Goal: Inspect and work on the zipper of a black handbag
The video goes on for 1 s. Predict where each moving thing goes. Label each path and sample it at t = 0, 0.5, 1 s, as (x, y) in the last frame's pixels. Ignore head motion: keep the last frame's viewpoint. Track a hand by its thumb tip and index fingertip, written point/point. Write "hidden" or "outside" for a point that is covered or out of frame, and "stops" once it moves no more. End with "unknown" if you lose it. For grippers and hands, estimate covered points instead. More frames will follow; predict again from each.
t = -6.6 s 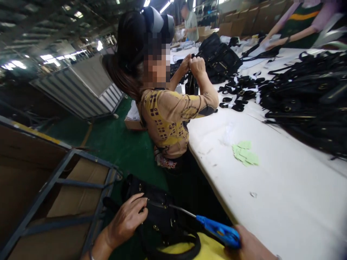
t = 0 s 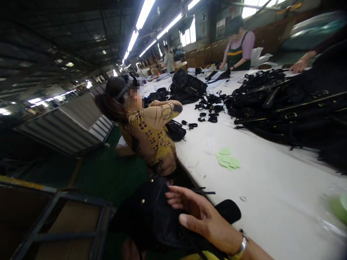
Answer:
black handbag with gold hardware: (160, 220) (148, 213) (160, 231)
right hand: (183, 217)/(173, 188) (187, 207)/(188, 194) (192, 196)/(182, 218)

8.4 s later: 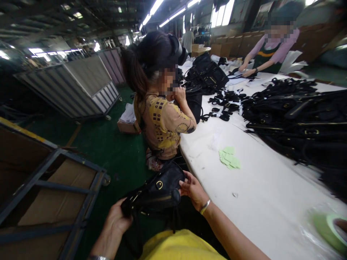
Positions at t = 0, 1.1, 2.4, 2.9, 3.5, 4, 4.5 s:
black handbag with gold hardware: (157, 191) (195, 185) (264, 172) (241, 172) (249, 184) (287, 240) (290, 247)
left hand: (131, 200)/(130, 196) (180, 245)/(189, 253) unknown
right hand: (178, 181)/(180, 173) (226, 193)/(223, 190) (311, 218)/(285, 198) (264, 200)/(250, 175) (284, 202)/(273, 187) outside outside/(306, 252)

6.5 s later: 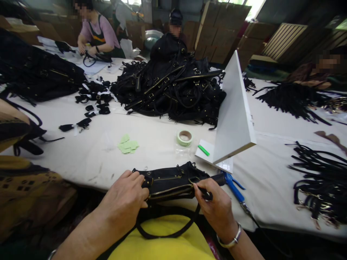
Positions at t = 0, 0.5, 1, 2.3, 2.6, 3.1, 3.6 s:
black handbag with gold hardware: (169, 185) (174, 186) (176, 184) (178, 179) (174, 176) (175, 179) (174, 183)
left hand: (149, 193)/(143, 201) (170, 179)/(168, 183) (175, 171)/(174, 174) (182, 168)/(182, 174) (179, 194)/(188, 194) (191, 199)/(196, 198) unknown
right hand: (197, 186)/(197, 190) (201, 192)/(190, 185) (203, 198)/(195, 200) (206, 187)/(199, 189) (203, 186)/(195, 190) (204, 193)/(198, 201) (206, 191)/(201, 197)

